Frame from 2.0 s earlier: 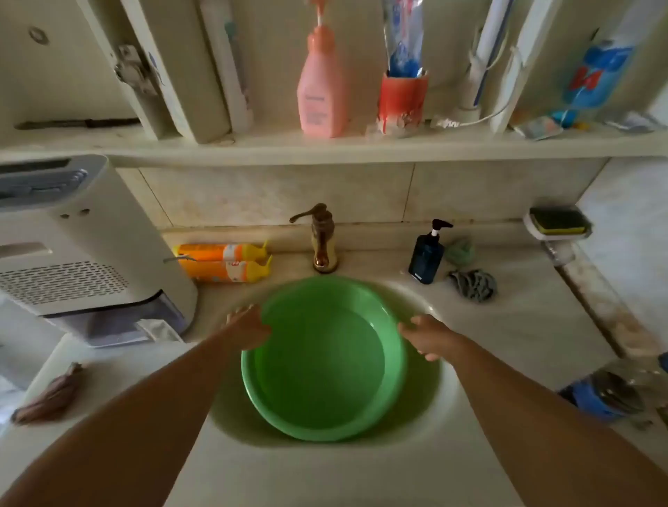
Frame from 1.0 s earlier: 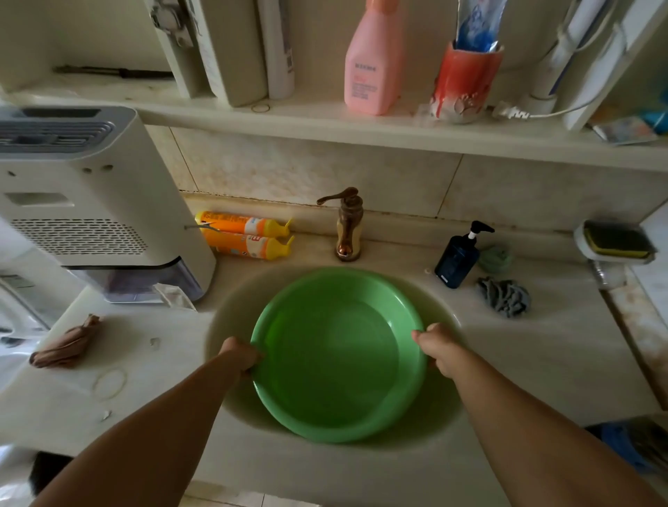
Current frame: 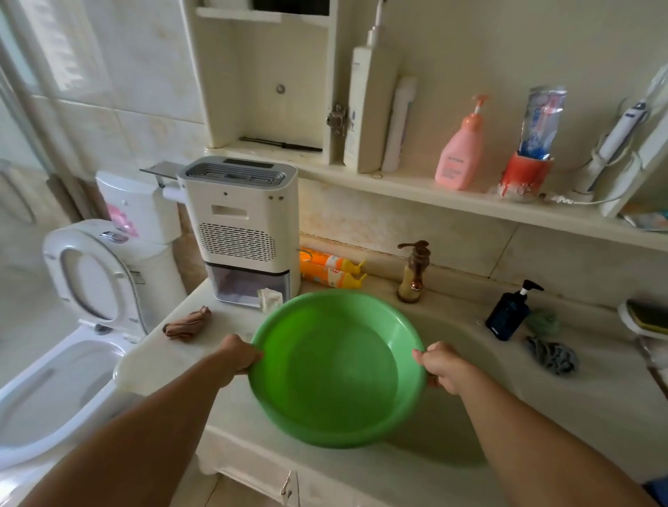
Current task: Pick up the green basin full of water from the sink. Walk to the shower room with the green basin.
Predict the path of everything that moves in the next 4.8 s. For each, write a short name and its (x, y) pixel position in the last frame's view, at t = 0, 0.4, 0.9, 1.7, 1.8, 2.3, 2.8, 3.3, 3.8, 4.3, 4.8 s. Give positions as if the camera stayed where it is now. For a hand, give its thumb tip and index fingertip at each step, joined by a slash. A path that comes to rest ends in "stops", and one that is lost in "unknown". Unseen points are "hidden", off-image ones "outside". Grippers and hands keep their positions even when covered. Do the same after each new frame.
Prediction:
green plastic basin: (337, 369) (294, 383) (290, 382) (296, 381) (296, 382) (270, 385) (99, 395) outside outside outside outside
left hand: (261, 357)/(249, 354) (213, 377)/(205, 373) (204, 372)/(204, 370) (200, 370)/(199, 377) (202, 370)/(202, 379) (179, 372)/(184, 391) outside outside outside outside outside
right hand: (412, 353)/(416, 355) (373, 365)/(381, 366) (372, 360)/(381, 363) (372, 364)/(368, 378) (371, 364)/(367, 373) (345, 345)/(348, 355) (197, 340)/(212, 344) (1, 337)/(15, 333) outside outside outside

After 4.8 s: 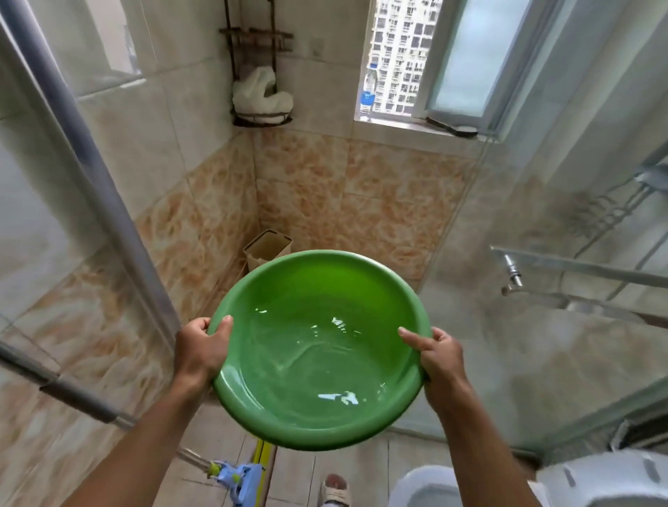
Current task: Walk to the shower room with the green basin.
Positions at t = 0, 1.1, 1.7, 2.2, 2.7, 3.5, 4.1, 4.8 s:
green plastic basin: (319, 349) (303, 223) (309, 165) (342, 157) (391, 155) (436, 164) (452, 186) (467, 238)
left hand: (230, 316)/(231, 331) (241, 208)/(239, 209) (267, 149)/(264, 150) (306, 142)/(305, 144) (361, 139)/(360, 140) (425, 145)/(423, 145) (443, 168)/(440, 169) (449, 217)/(442, 216)
right hand: (397, 333)/(404, 331) (353, 212)/(356, 213) (351, 161)/(354, 164) (382, 153)/(383, 157) (430, 157)/(431, 159) (464, 177)/(467, 177) (480, 198)/(482, 203) (496, 259)/(492, 266)

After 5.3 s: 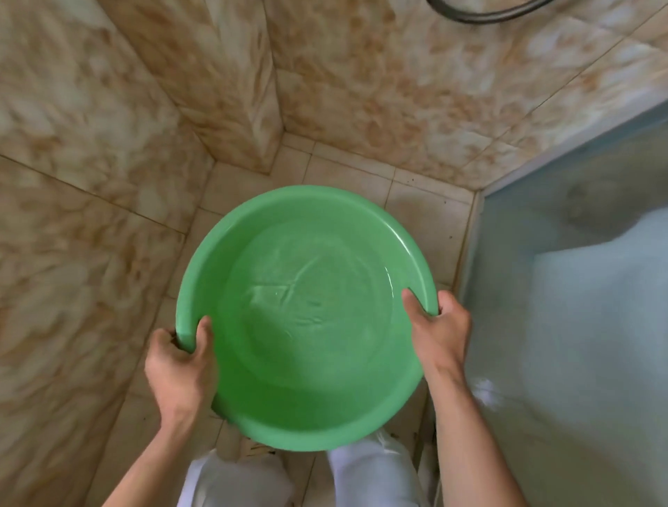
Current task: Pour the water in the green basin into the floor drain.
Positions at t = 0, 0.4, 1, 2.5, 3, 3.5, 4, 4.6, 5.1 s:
green plastic basin: (307, 318) (294, 317) (321, 269) (352, 285) (353, 287) (354, 288) (352, 288) (346, 291) (332, 286)
left hand: (204, 318)/(194, 340) (218, 332)/(212, 340) (256, 272)/(255, 276) (292, 296)/(295, 291) (295, 298)/(298, 295) (298, 300)/(301, 297) (301, 302)/(300, 297) (304, 305)/(308, 306) (298, 306)/(303, 305)
right hand: (406, 290)/(420, 314) (370, 283)/(380, 300) (386, 246)/(396, 249) (401, 279)/(424, 276) (400, 281)/(423, 277) (396, 284)/(419, 277) (392, 282)/(415, 275) (376, 280)/(394, 275) (362, 267)/(375, 265)

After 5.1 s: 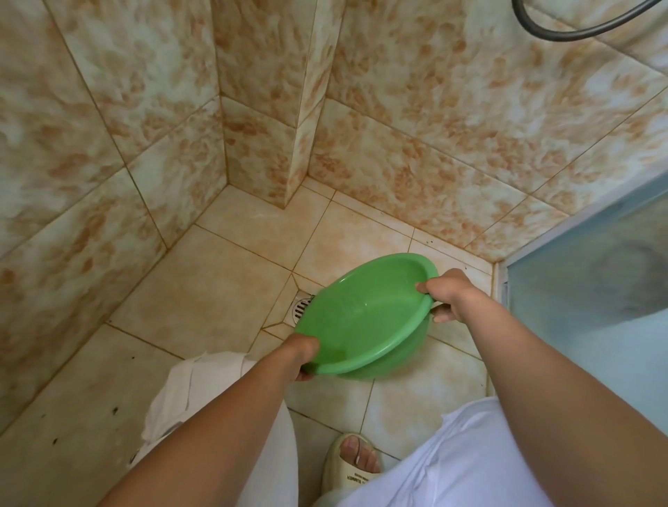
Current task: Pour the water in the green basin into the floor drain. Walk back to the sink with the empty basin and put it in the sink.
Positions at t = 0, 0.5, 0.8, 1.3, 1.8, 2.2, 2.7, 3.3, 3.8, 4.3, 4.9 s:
green plastic basin: (367, 318) (363, 313) (359, 304) (351, 291) (319, 284) (312, 276) (297, 250) (330, 257) (417, 293) hidden hidden
left hand: (312, 347)/(318, 347) (303, 344)/(313, 346) (301, 343)/(310, 346) (305, 348)/(313, 352) (294, 328)/(298, 328) (258, 307)/(221, 286) (250, 299)/(205, 273) (284, 313)/(267, 297) (303, 321)/(293, 329) unknown
right hand: (415, 289)/(428, 291) (402, 273)/(415, 282) (391, 258)/(401, 270) (365, 246)/(379, 253) (320, 291)/(345, 270) (346, 270)/(342, 262) (348, 245)/(346, 243) (388, 221)/(400, 215) (445, 341)/(459, 354) unknown

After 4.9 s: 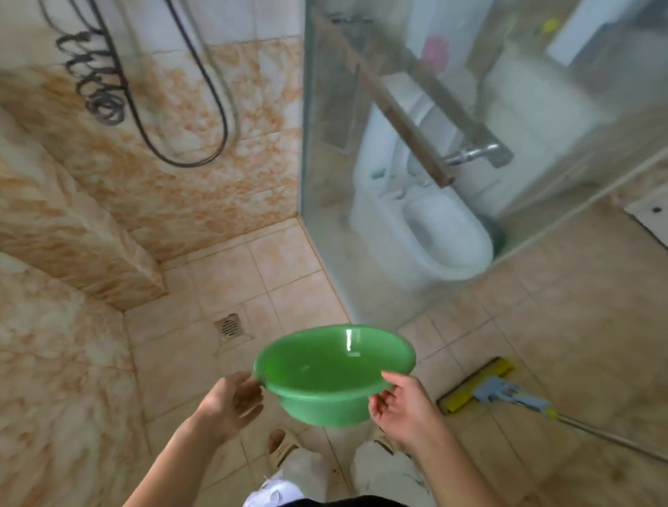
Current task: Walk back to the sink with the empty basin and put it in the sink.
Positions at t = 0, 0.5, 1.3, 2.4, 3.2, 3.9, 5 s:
green plastic basin: (334, 372) (463, 400) (629, 385) outside outside outside outside
left hand: (253, 379)/(259, 386) (387, 368)/(386, 381) (554, 327)/(559, 337) (630, 202)/(631, 203) (647, 165)/(650, 169) outside outside
right hand: (373, 376)/(370, 380) (498, 394)/(496, 399) outside outside outside outside outside

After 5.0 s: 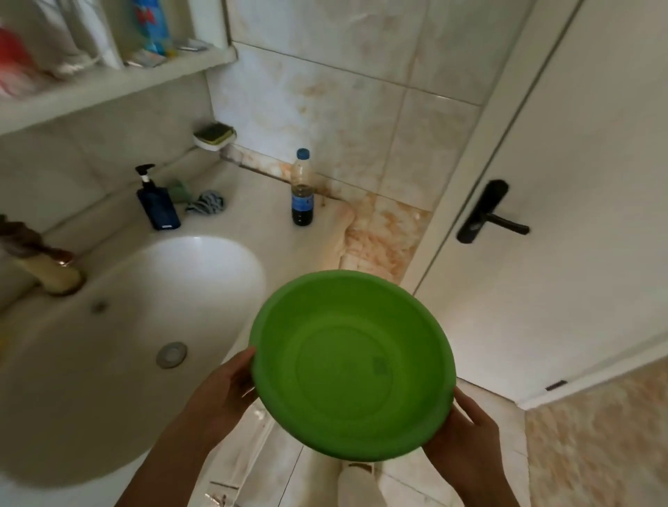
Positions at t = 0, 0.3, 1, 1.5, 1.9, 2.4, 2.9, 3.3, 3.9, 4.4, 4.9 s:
green plastic basin: (353, 365) (313, 304) (227, 310) (173, 347) (168, 347) (165, 341) (160, 336) (147, 330) (147, 330) (164, 337) (165, 338)
left hand: (255, 350)/(271, 351) (222, 319)/(237, 318) (142, 381)/(154, 383) (78, 421)/(94, 414) (77, 419)/(92, 417) (89, 419)/(91, 424) (107, 419)/(95, 421) (102, 401)/(59, 425) (82, 414)/(57, 416) (83, 417)/(67, 428) (93, 419)/(85, 426)
right hand: (444, 394)/(423, 381) (389, 298)/(371, 298) (290, 265)/(279, 276) (228, 280)/(230, 290) (225, 285)/(230, 293) (218, 281)/(215, 285) (219, 282)/(209, 283) (208, 281)/(212, 273) (207, 281)/(213, 276) (224, 282)/(220, 282) (227, 282)/(222, 285)

